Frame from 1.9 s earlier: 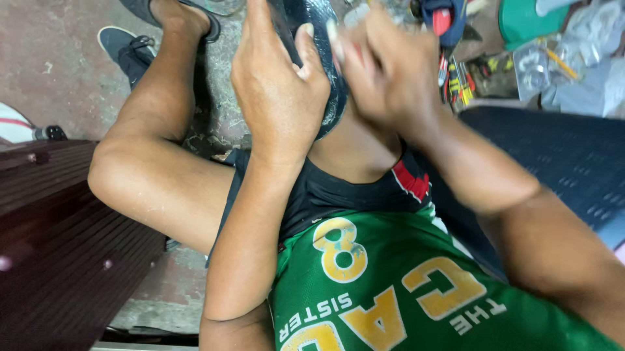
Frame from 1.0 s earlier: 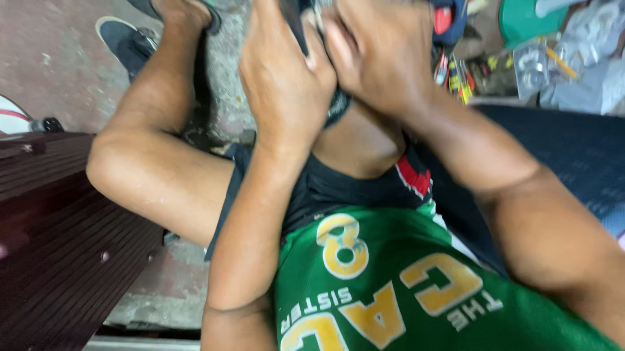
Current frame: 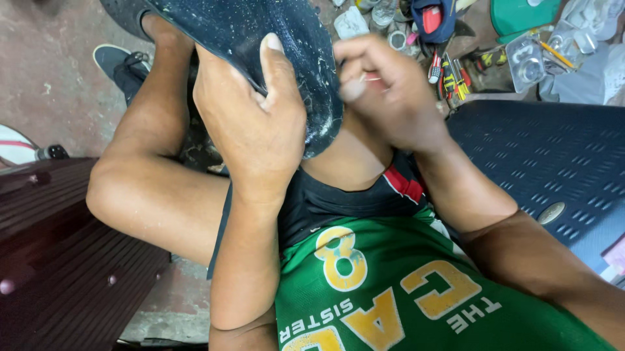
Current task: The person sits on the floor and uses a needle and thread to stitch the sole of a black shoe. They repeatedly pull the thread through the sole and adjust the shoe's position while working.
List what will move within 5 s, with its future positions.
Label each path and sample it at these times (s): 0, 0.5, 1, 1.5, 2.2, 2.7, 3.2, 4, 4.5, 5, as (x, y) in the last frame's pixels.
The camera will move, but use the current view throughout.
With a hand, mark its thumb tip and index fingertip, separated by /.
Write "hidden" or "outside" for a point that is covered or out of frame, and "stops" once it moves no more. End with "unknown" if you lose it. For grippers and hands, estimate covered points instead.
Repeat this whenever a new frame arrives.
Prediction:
black shoe sole: (264, 34) (294, 23) (304, 47) (290, 37) (279, 37) (277, 45) (261, 51) (271, 56) (310, 98) (303, 90)
left hand: (271, 42)/(248, 22) (331, 56)/(308, 43) (332, 68)/(323, 58) (336, 74)/(330, 67) (325, 72)/(321, 65) (326, 76)/(318, 81) (317, 85)/(313, 84) (315, 77)/(314, 68) (331, 68)/(316, 58) (340, 72)/(315, 71)
right hand: (348, 80)/(348, 70) (355, 77)/(358, 92) (352, 81)/(356, 90) (343, 86)/(350, 91) (341, 88)/(348, 94) (341, 91)/(345, 98) (337, 86)/(345, 106) (331, 88)/(334, 90) stops

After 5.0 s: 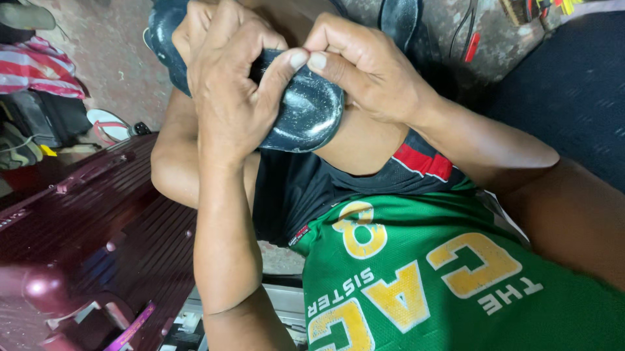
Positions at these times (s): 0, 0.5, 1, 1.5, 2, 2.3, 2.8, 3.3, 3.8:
left hand: (306, 56)/(277, 60) (312, 56)/(287, 53) (304, 26)/(280, 50) (300, 43)/(279, 56) (314, 60)/(280, 62) (286, 28)/(281, 45) (281, 45)/(271, 33) (277, 52)/(249, 10) (276, 62)/(249, 17)
right hand: (312, 64)/(319, 66) (320, 59)/(323, 67) (325, 70)/(319, 65) (320, 68)/(315, 67) (319, 69)/(314, 73) (323, 70)/(313, 70) (323, 65)/(312, 62) stops

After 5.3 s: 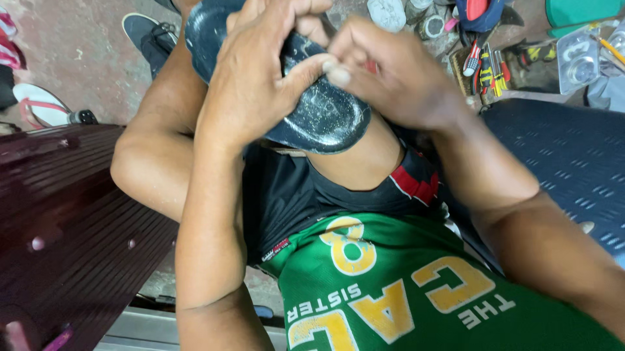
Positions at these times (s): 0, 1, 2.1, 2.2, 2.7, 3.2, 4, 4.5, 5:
black shoe sole: (298, 88) (290, 87) (304, 79) (303, 78) (305, 83) (309, 86) (285, 89) (330, 49) (322, 32)
red-handled stitching awl: (369, 66) (360, 74) (373, 76) (370, 76) (370, 82) (370, 84) hidden hidden hidden
left hand: (325, 63)/(316, 7) (304, 48)/(297, 17) (315, 41)/(320, 19) (311, 37)/(323, 13) (314, 43)/(324, 22) (316, 52)/(318, 26) (316, 37)/(306, 14) unknown
right hand: (328, 72)/(333, 61) (324, 80)/(334, 73) (336, 81)/(346, 73) (337, 81)/(344, 73) (340, 88)/(347, 79) (339, 89)/(347, 82) (319, 83)/(309, 76) (344, 47)/(331, 47) (350, 25)/(339, 12)

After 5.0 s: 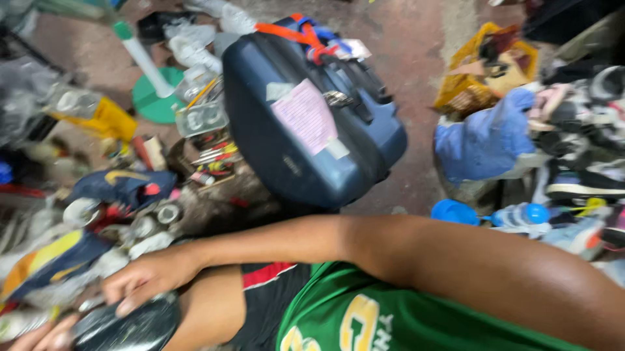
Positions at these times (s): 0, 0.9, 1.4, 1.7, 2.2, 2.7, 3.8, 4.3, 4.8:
black shoe sole: (117, 330) (133, 339) (126, 334) (88, 337) (99, 340) (102, 342) (106, 348) (143, 325) (132, 348)
pale stitching thread: hidden (127, 317) (113, 319) hidden hidden hidden (128, 320) (125, 321) (122, 322)
right hand: (121, 310)/(116, 310) (162, 301)/(159, 293) (156, 297)/(151, 290) (125, 303)/(132, 290) (129, 299)/(152, 294) (133, 310)/(160, 293) (156, 314)/(157, 300) (184, 272)/(195, 269) (155, 306)/(148, 302)

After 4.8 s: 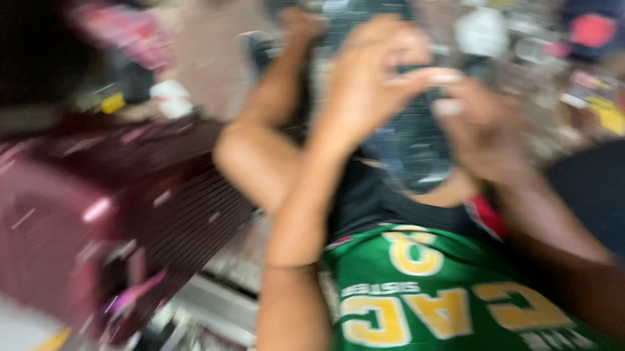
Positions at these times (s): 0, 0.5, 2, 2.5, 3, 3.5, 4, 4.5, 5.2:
black shoe sole: (400, 102) (398, 73) (393, 58) (395, 59) (399, 53) (395, 52) (394, 53) (392, 61) (406, 67)
pale stitching thread: (446, 90) (445, 87) (441, 100) (452, 99) (442, 100) (433, 94) (437, 103) (424, 87) (454, 105)
left hand: (447, 77)/(418, 60) (439, 69)/(439, 57) (425, 85)/(419, 77) (440, 79)/(436, 59) (429, 77)/(426, 76) (419, 74)/(416, 78) (440, 77)/(426, 72) (420, 75)/(413, 80) (433, 100)/(448, 78)
right hand: (447, 109)/(444, 93) (451, 106)/(451, 85) (447, 91)/(445, 86) (448, 88)/(448, 83) (445, 92)/(445, 85) (438, 94)/(444, 87) (437, 94)/(442, 89) (436, 98)/(442, 92) (452, 87)/(450, 95)

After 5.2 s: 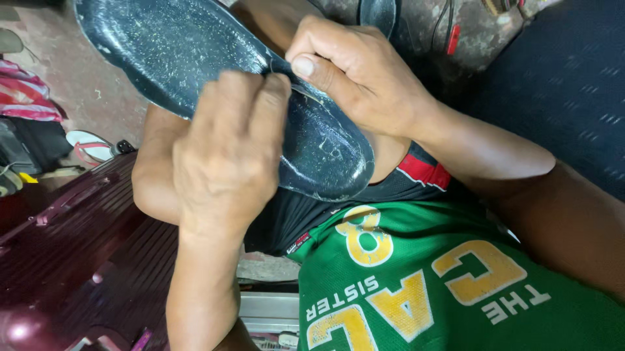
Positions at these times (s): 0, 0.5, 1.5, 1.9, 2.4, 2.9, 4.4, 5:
black shoe sole: (229, 73) (230, 80) (239, 83) (228, 70) (232, 70) (231, 69) (228, 63) (240, 42)
red-handled stitching awl: hidden hidden hidden hidden (341, 46) (348, 35) hidden hidden
pale stitching thread: (306, 95) (318, 96) (326, 90) (330, 91) (317, 101) (313, 88) hidden hidden
left hand: (280, 100)/(279, 69) (298, 84)/(289, 111) (296, 78)/(282, 86) (320, 89)/(311, 71) (321, 98)/(310, 96) (314, 104)/(303, 107) (250, 53)/(217, 10) (281, 59)/outside
right hand: (300, 65)/(309, 70) (304, 58)/(318, 63) (297, 46)/(306, 61) (297, 42)/(307, 58) (299, 51)/(316, 61) (305, 44)/(319, 56) (265, 20)/(322, 28) (295, 20)/(349, 24)

